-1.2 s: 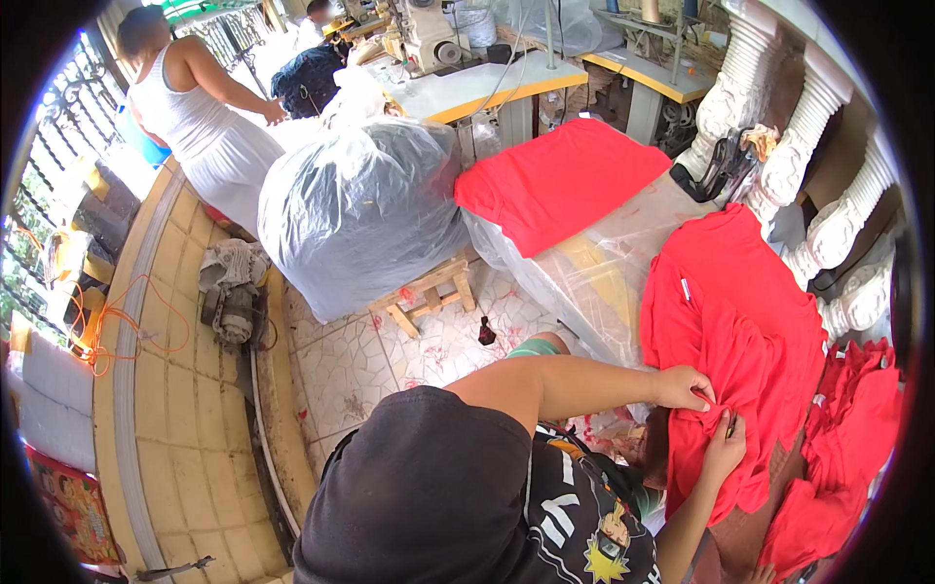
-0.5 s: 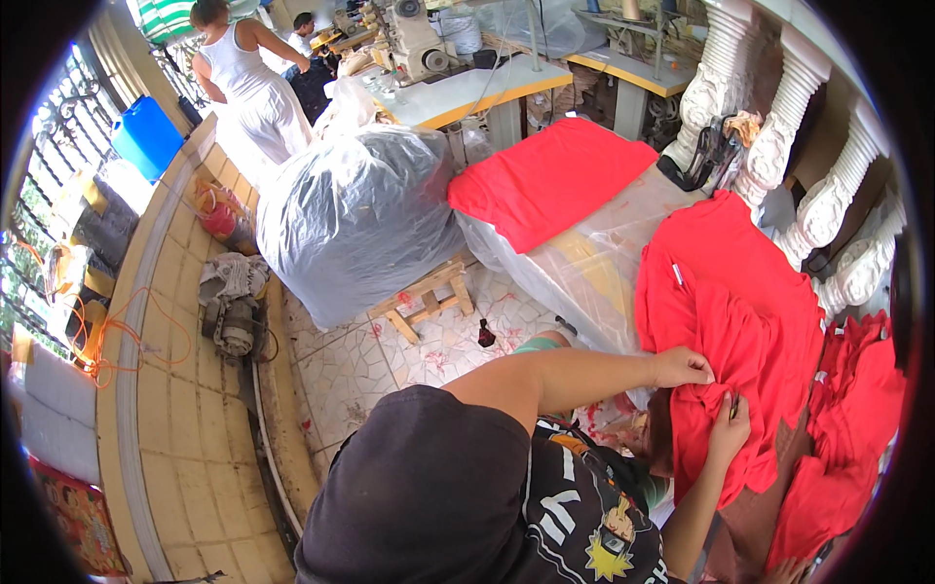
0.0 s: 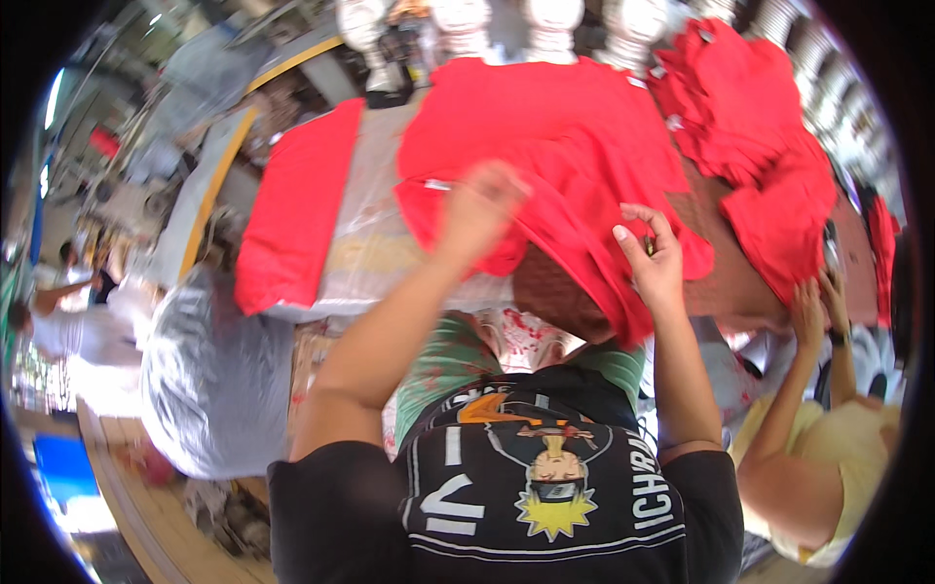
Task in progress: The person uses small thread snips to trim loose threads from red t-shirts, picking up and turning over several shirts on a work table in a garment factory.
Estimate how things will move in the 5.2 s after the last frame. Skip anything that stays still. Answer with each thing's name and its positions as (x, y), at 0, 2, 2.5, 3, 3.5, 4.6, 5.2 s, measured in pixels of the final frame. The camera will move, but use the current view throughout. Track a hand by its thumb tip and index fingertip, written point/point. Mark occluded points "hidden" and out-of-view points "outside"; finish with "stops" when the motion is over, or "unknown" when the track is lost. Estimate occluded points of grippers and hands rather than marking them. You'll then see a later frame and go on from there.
small thread snips: (649, 244) (657, 269) (679, 220) (697, 173) (664, 174) (681, 103) (800, 49)
red t-shirt: (562, 219) (528, 221) (504, 314) (505, 199) (496, 186) (404, 166) outside
left hand: (523, 185)/(517, 187) (443, 250)/(421, 224) (211, 243)/(255, 232) (381, 189)/(392, 197) (341, 142)/(348, 140) (132, 73)/(161, 54) outside
right hand: (614, 235)/(622, 219) (639, 282)/(657, 283) (836, 287)/(830, 251) (682, 179)/(677, 178) (646, 177)/(655, 188) (663, 102)/(672, 132) unknown

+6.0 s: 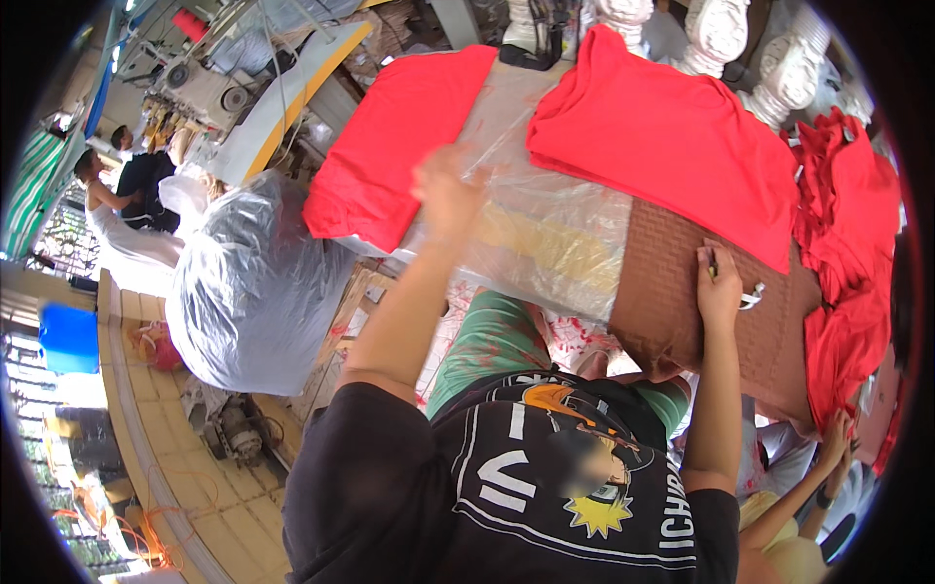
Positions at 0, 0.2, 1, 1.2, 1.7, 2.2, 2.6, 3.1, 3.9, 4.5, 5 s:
small thread snips: (713, 263) (718, 262) (727, 239) (769, 241) (794, 267) (754, 322) (744, 301) (782, 322) (834, 336) (831, 311) (764, 290)
red t-shirt: (397, 143) (405, 140) (440, 30) (472, 101) (666, 215) (686, 242) (708, 254) (852, 360) (862, 352) (767, 259) (861, 355)
left hand: (483, 176)/(467, 150) (367, 199)/(332, 187) unknown
right hand: (706, 252)/(712, 243) (708, 250)/(712, 244) (711, 227)/(727, 206) (733, 219)/(748, 200) (784, 252)/(786, 248) (740, 325)/(747, 310) (736, 307)/(748, 292) (755, 332)/(752, 302) (818, 310)/(830, 292) (824, 295)/(831, 272) (751, 275)/(756, 252)

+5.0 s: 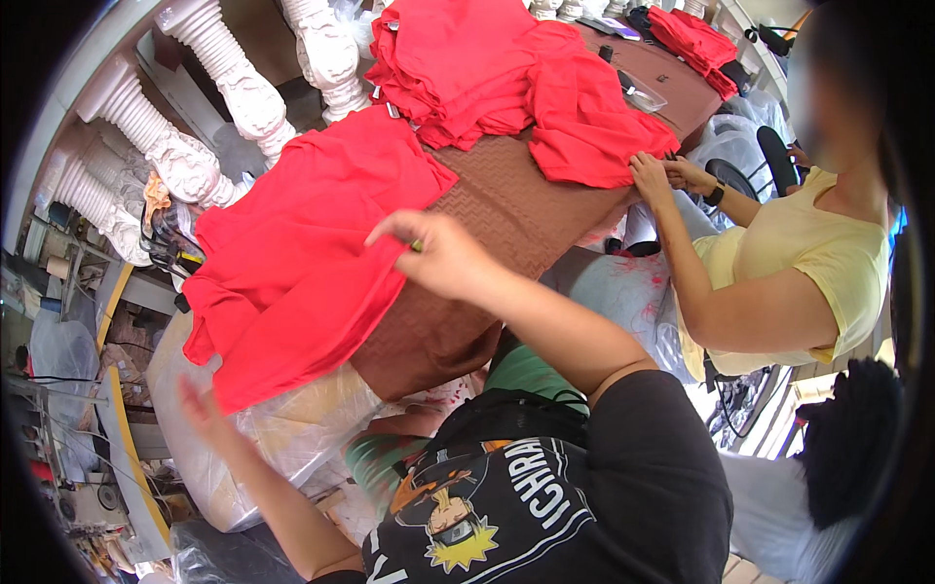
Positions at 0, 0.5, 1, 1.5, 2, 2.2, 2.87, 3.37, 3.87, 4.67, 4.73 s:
small thread snips: (415, 244) (406, 301) (362, 299) (298, 259) (327, 250) (303, 309) (311, 139) (350, 154) (402, 300) stops
red t-shirt: (299, 299) (300, 297) (292, 289) (224, 341) (137, 455) (128, 445) (185, 403) (193, 274) (284, 312) (294, 312) (296, 306)
left hand: (215, 385)/(191, 370) (394, 323)/(375, 300) (401, 326)/(377, 297) (171, 363)/(156, 340) unknown
right hand: (392, 255)/(373, 240) (389, 320)/(382, 292) (371, 321)/(361, 298) (295, 288)/(285, 241) (298, 275)/(302, 265) (283, 348)/(279, 317) (256, 183)/(259, 163) (298, 196)/(291, 174) (401, 319)/(399, 306) stops

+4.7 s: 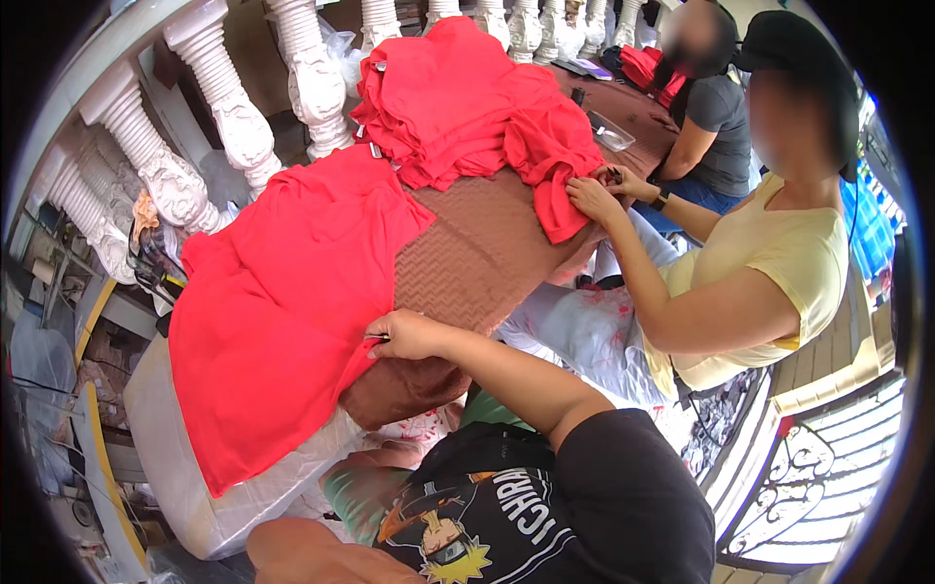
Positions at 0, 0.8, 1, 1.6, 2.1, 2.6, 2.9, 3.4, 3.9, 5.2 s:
small thread snips: (378, 337) (387, 317) (375, 317) (380, 331) (381, 348) (394, 321) (397, 339) (380, 362) (392, 344) (440, 279)
red t-shirt: (278, 336) (263, 349) (262, 351) (275, 353) (271, 347) (270, 353) (272, 351) (269, 340) (270, 341) (288, 320)
left hand: outside (356, 362)/(338, 332) (356, 359)/(341, 338) (367, 375)/(346, 360) (344, 365)/(324, 351) (357, 383)/(337, 343) (347, 381)/(328, 345) (335, 377)/(333, 354) (329, 375)/(333, 372) (402, 264)/(389, 256)
right hand: (374, 357)/(371, 343) (369, 337)/(371, 338) (354, 339)/(359, 344) (358, 348)/(360, 350) (358, 357)/(351, 349) (364, 326)/(358, 317) (364, 358)/(364, 342) (364, 383)/(358, 361) (363, 360)/(361, 353) (415, 282)/(423, 267)

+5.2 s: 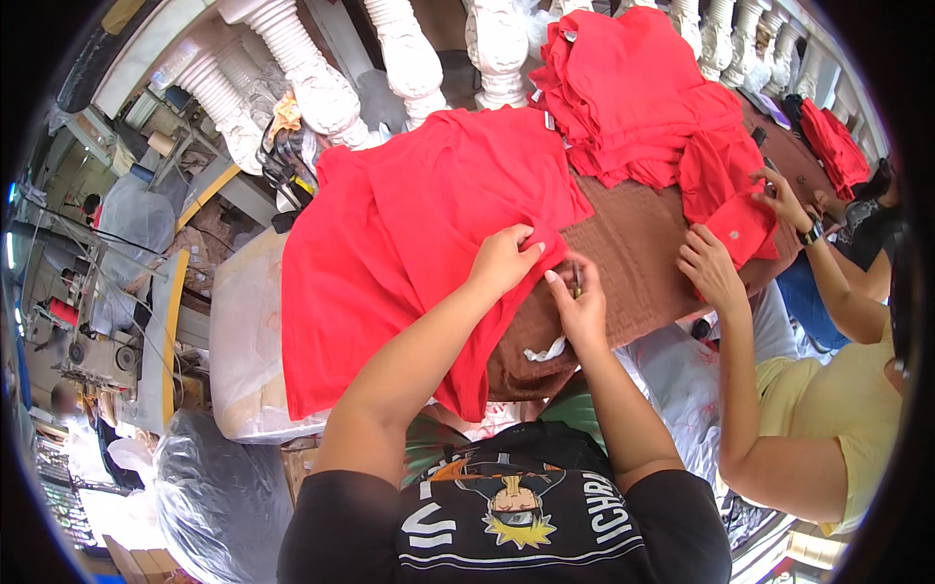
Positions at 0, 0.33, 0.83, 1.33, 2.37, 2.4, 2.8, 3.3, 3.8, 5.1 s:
small thread snips: (576, 279) (591, 223) outside (660, 206) (536, 305) (525, 316) (555, 291) (671, 252) (495, 317) (608, 259)
red t-shirt: (409, 263) (399, 248) (338, 158) (449, 281) (432, 300) (432, 300) (417, 298) (452, 292) (438, 296) (428, 297)
left hand: (543, 249)/(533, 234) (517, 255)/(500, 241) (295, 206)/(261, 196) (444, 410)/(448, 374) (400, 332)/(408, 316) (401, 334)/(408, 315) (447, 354)/(438, 327) (408, 295)/(397, 273) (408, 339)/(406, 310) (401, 319)/(398, 299)
right hand: (550, 273)/(563, 260) (562, 218)/(568, 203) outside (627, 210)/(626, 192) (511, 317)/(508, 320) (500, 332)/(497, 337) (518, 305)/(526, 301) (618, 239)/(625, 232) (460, 319)/(462, 304) (568, 258)/(564, 251)

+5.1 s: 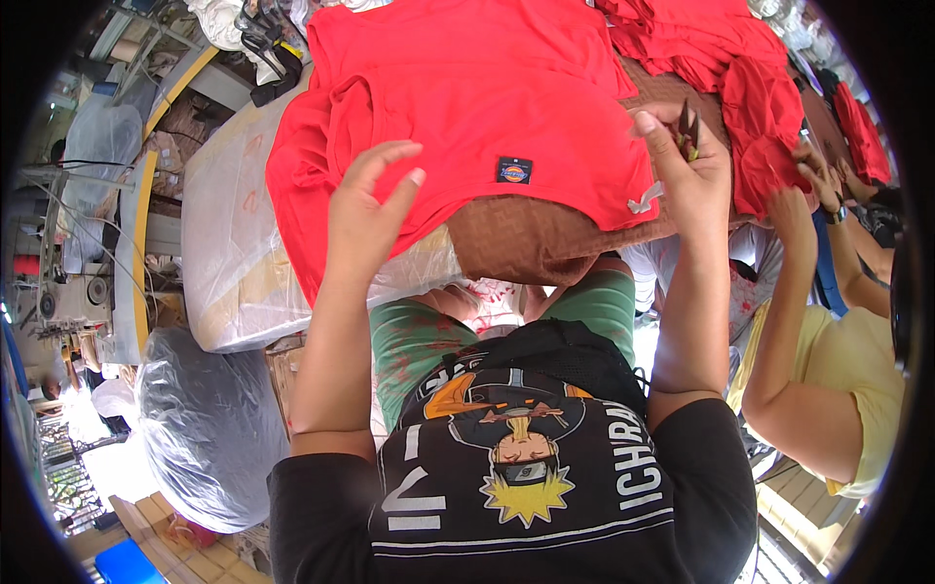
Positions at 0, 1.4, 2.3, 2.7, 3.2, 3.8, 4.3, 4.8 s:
small thread snips: (688, 133) hidden (552, 181) (577, 151) (607, 138) (570, 218) (567, 220) (569, 212)
red t-shirt: (453, 153) (453, 153) (460, 146) (442, 152) (422, 168) (430, 166) (421, 166) (430, 167)
left hand: (417, 176)/(413, 152) (372, 199)/(355, 170) (415, 225)/(402, 143) (437, 184)/(395, 133) (473, 233)/(498, 206) (494, 238)/(504, 217) (497, 236)/(509, 226) (342, 148)/(320, 136)
right hand: (642, 120)/(635, 113) (698, 537)/(652, 581) (505, 204)/(493, 133) (530, 158)/(532, 154) (557, 139)/(561, 138) (521, 228)/(511, 203) (520, 243)/(527, 210) (523, 228)/(532, 198)

